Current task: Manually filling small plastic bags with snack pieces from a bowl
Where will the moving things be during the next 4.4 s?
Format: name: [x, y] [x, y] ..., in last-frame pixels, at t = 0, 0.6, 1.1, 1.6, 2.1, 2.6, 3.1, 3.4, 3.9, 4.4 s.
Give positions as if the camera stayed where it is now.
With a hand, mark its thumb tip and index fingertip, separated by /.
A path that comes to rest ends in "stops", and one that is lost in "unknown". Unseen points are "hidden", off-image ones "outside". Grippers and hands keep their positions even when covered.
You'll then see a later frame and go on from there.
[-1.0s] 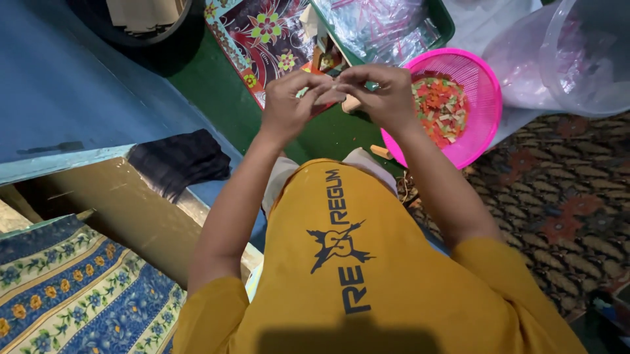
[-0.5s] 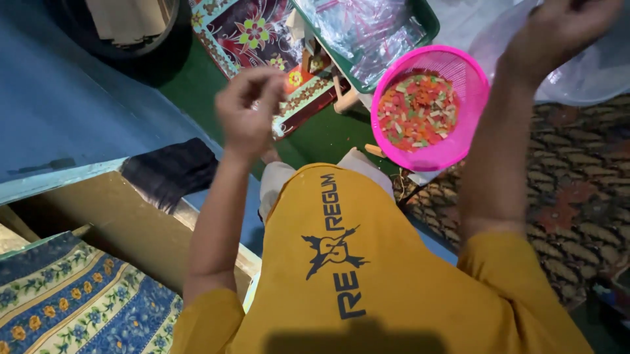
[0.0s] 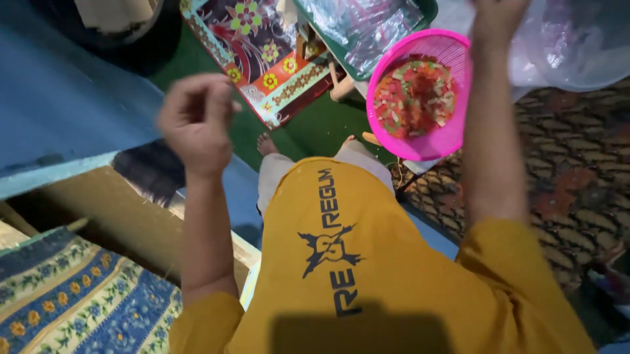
small clear plastic bag: [234, 104] [192, 79] [295, 74] [299, 90] [294, 82] [287, 66] [230, 91] [276, 114] [293, 129] [295, 91]
pinch of colorful snack pieces: hidden hidden hidden hidden [399, 100] [388, 99] [304, 124] [295, 132] [301, 133] hidden
left hand: [223, 81]/[224, 80] [170, 54]/[168, 50] [293, 83]/[290, 76] [294, 99]/[290, 91] [293, 88]/[292, 84] [293, 72]/[295, 67] [234, 97]/[231, 92] [266, 121]/[257, 105] [294, 145]/[287, 131] [298, 98]/[298, 93]
right hand: [449, 34]/[452, 22] [398, 103]/[398, 100] [394, 107]/[396, 103] [391, 108]/[392, 103] [405, 102]/[403, 95] [388, 102]/[384, 97] [306, 127]/[301, 118] [299, 127]/[290, 112] [298, 134]/[292, 117] [401, 100]/[403, 80]

